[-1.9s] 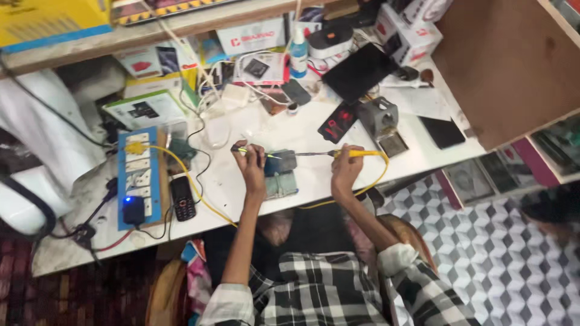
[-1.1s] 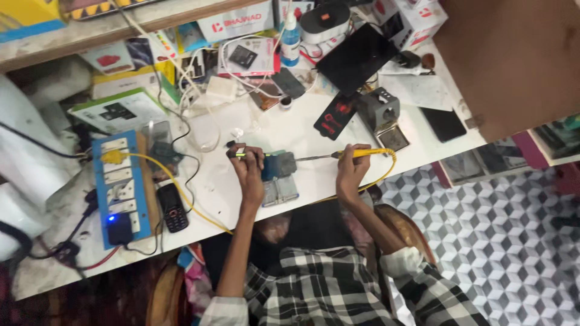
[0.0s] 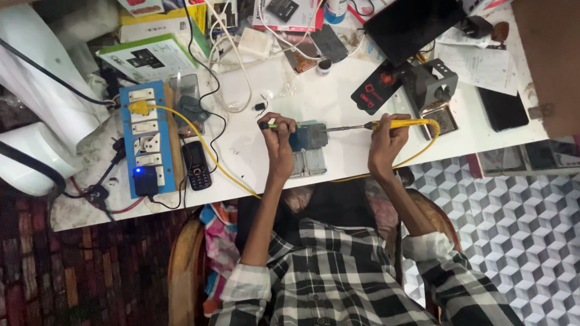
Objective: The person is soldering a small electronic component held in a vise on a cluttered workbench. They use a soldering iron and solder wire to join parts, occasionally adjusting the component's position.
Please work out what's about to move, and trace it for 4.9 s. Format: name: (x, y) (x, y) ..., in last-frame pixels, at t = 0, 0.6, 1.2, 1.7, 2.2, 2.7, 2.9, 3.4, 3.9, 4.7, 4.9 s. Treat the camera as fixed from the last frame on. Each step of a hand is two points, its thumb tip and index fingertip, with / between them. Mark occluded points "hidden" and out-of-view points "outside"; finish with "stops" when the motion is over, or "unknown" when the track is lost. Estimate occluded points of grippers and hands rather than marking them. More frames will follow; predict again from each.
yellow soldering iron: (379, 125) (383, 137) (382, 136) (382, 133) (372, 149) (357, 172) (356, 174) (365, 168) (385, 134) stops
right hand: (386, 114)/(387, 120) (393, 127)/(395, 132) (394, 127)/(394, 132) (394, 125)/(395, 128) (371, 143)/(381, 143) (349, 161)/(358, 162) (349, 163)/(359, 164) (359, 160)/(366, 164) (401, 128)/(402, 129) (393, 127)/(396, 130) (392, 126)/(394, 129)

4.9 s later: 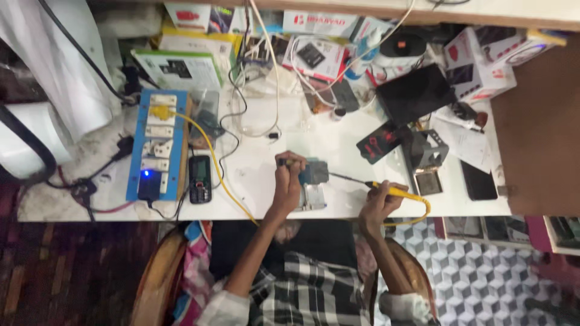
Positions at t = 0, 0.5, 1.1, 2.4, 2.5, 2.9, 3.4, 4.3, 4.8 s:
green and black screwdriver: (289, 163) (287, 164) (284, 160) (284, 152) (284, 151) (286, 151) (288, 154) (285, 146) (294, 139)
left hand: (296, 158)/(298, 162) (294, 161)/(294, 161) (289, 157)/(288, 156) (287, 149)/(289, 150) (287, 149)/(290, 148) (296, 152)/(296, 154) (297, 153)/(298, 154) (294, 145)/(296, 145) (302, 139)/(304, 140)

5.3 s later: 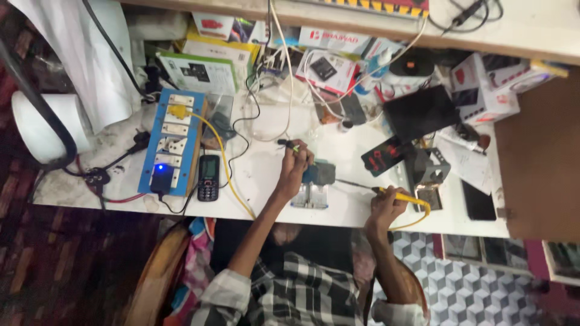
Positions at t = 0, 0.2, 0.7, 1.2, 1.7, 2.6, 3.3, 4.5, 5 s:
yellow soldering iron: (382, 191) (382, 193) (382, 195) (382, 198) (378, 198) (381, 190) (383, 189) (380, 188) (355, 172)
green and black screwdriver: (296, 149) (295, 147) (297, 149) (297, 152) (298, 151) (297, 151) (297, 151) (291, 152) (321, 176)
left hand: (304, 150)/(307, 148) (303, 150)/(305, 146) (304, 149)/(307, 147) (305, 154)/(308, 149) (304, 152)/(307, 148) (304, 152)/(307, 150) (305, 153)/(307, 150) (298, 156)/(300, 150) (342, 182)/(348, 169)
right hand: (393, 188)/(394, 194) (391, 189)/(394, 193) (392, 192)/(394, 197) (393, 195)/(396, 197) (388, 196)/(394, 197) (391, 184)/(396, 187) (393, 185)/(397, 186) (387, 180)/(391, 180) (338, 174)/(348, 168)

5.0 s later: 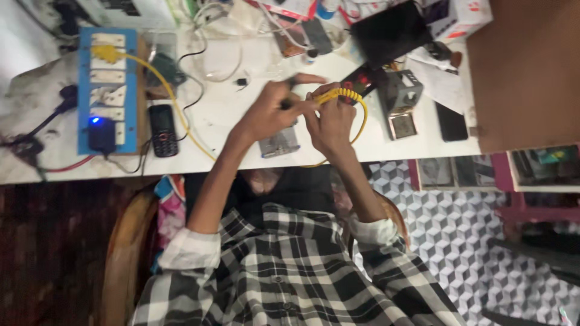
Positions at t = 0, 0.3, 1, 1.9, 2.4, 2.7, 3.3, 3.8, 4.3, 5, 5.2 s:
yellow soldering iron: (324, 97) (333, 85) (311, 86) (312, 75) (298, 71) (297, 73) (293, 68) (293, 65) (293, 62) (287, 56) (288, 57)
green and black screwdriver: (286, 102) (313, 88) (304, 97) (307, 84) (292, 79) (292, 82) (287, 75) (288, 73) (287, 69) (281, 63) (283, 64)
black smartphone: (451, 121) (451, 121) (451, 121) (452, 123) (481, 125) (453, 103) (446, 102) stops
left hand: (311, 107)/(315, 91) (326, 95)/(326, 82) (307, 96)/(308, 78) (308, 89)/(307, 65) (295, 86)/(294, 65) (296, 89)/(294, 66) (294, 81)/(291, 63) (293, 78)/(291, 59) (292, 76)/(291, 57) (289, 70)/(291, 41) (289, 71)/(291, 40)
right hand: (307, 102)/(317, 93) (303, 108)/(306, 101) (471, 112)/(467, 109) (437, 117)/(466, 121) (459, 130)/(494, 132) (435, 107)/(472, 105) (429, 107)/(461, 106) stops

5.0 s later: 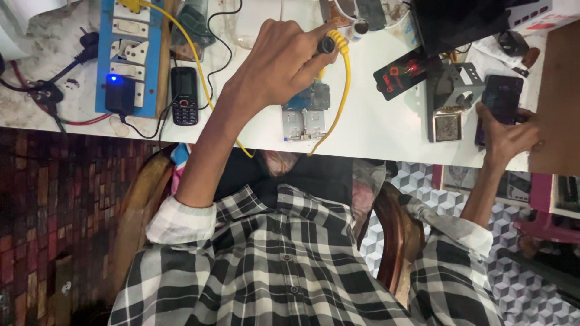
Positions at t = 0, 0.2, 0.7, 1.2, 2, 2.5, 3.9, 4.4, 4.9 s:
yellow soldering iron: (333, 38) (334, 39) (333, 37) (333, 42) (361, 50) (380, 94) (398, 98) (391, 103) (389, 105)
green and black screwdriver: (325, 46) (326, 47) (324, 46) (325, 49) (350, 54) hidden hidden (299, 60) (297, 67)
left hand: (333, 56)/(343, 21) (333, 57)/(341, 18) (332, 54)/(342, 15) (330, 59)/(329, 39) (357, 62)/(352, 43) (360, 108)/(363, 88) (298, 131)/(291, 121) (306, 47)/(307, 33) (294, 55)/(295, 41)
right hand: (481, 112)/(517, 114) (481, 110)/(516, 113) (483, 109)/(521, 116) (479, 103)/(545, 107) (401, 181)/(402, 151) (321, 125)/(366, 109) (418, 88)/(409, 92) (406, 96)/(399, 102) (398, 98)/(394, 104)

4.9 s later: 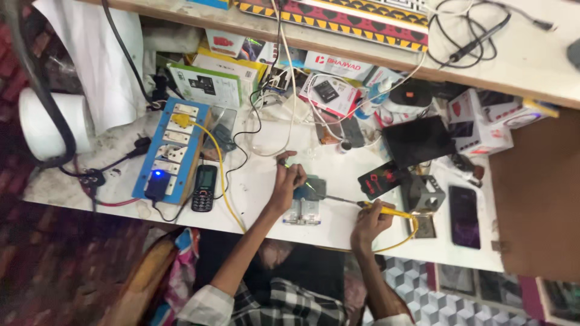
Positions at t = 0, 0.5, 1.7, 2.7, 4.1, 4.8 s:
left hand: (293, 164)/(294, 155) (288, 165)/(290, 155) (299, 175)/(292, 161) stops
right hand: (377, 201)/(374, 206) (383, 207)/(379, 211) (381, 208)/(386, 208) (388, 209)/(385, 211) (386, 210)/(390, 211) (388, 211)/(391, 212)

